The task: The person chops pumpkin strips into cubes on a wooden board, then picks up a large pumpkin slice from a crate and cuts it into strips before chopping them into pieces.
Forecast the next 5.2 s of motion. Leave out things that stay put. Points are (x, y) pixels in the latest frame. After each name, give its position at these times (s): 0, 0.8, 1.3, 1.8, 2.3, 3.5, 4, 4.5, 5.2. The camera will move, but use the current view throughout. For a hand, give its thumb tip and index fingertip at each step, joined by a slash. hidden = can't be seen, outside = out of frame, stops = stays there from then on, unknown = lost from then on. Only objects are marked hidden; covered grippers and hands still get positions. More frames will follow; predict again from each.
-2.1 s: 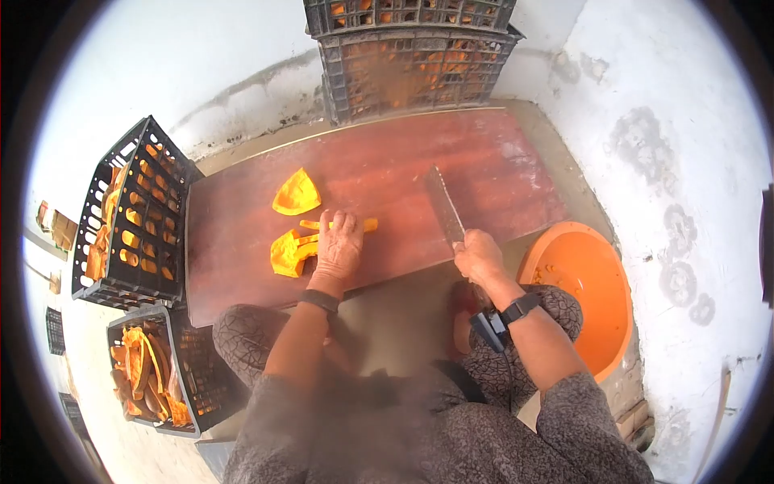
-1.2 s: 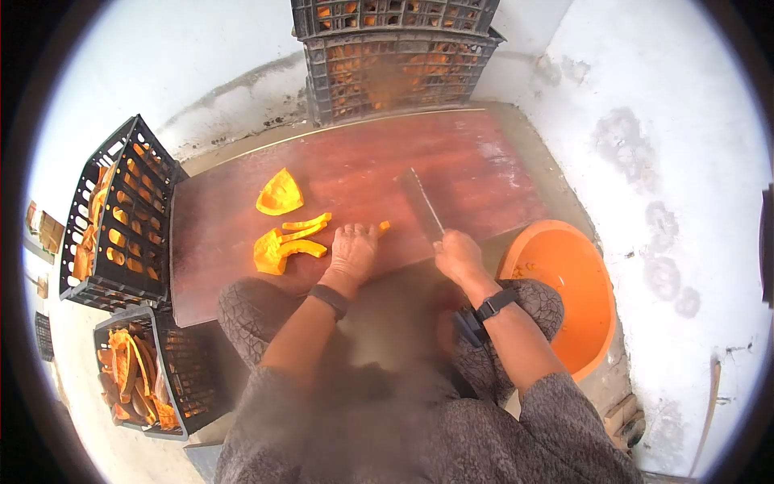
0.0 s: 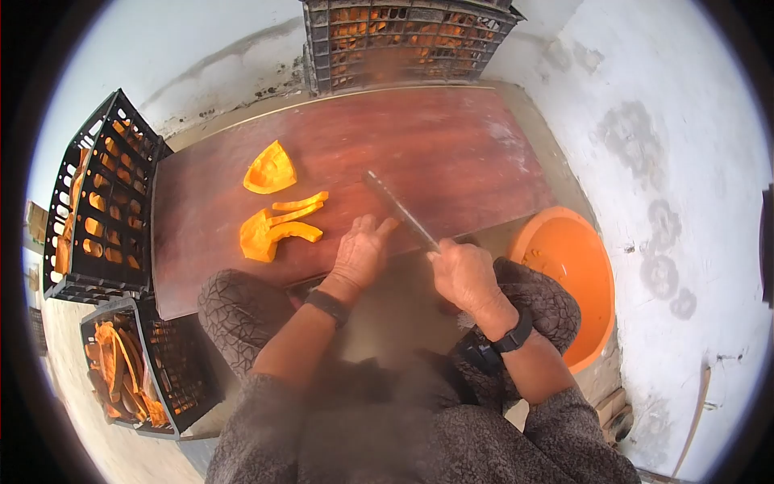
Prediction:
steel cleaver: (400, 211) (402, 213) (388, 194) (401, 197) (402, 213) (397, 218) (380, 198) (393, 201) (382, 207)
right hand: (434, 256)/(443, 259) (432, 258)/(441, 259) (418, 243)/(422, 242) (428, 246)/(438, 248) (432, 263)/(439, 262) (426, 264)/(436, 265) (414, 252)/(418, 250) (420, 250)/(429, 253) (417, 263)/(420, 257)

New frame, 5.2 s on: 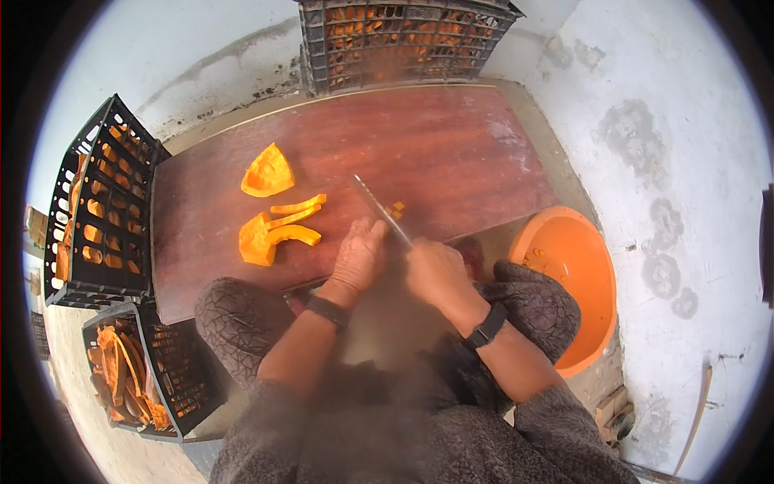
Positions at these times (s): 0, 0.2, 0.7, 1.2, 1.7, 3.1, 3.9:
right hand: (417, 266)/(419, 260) (413, 251)/(415, 248) (416, 252)/(429, 256) (420, 269)/(429, 268) (408, 253)/(415, 251) (410, 248)/(417, 248) (420, 274)/(424, 272)

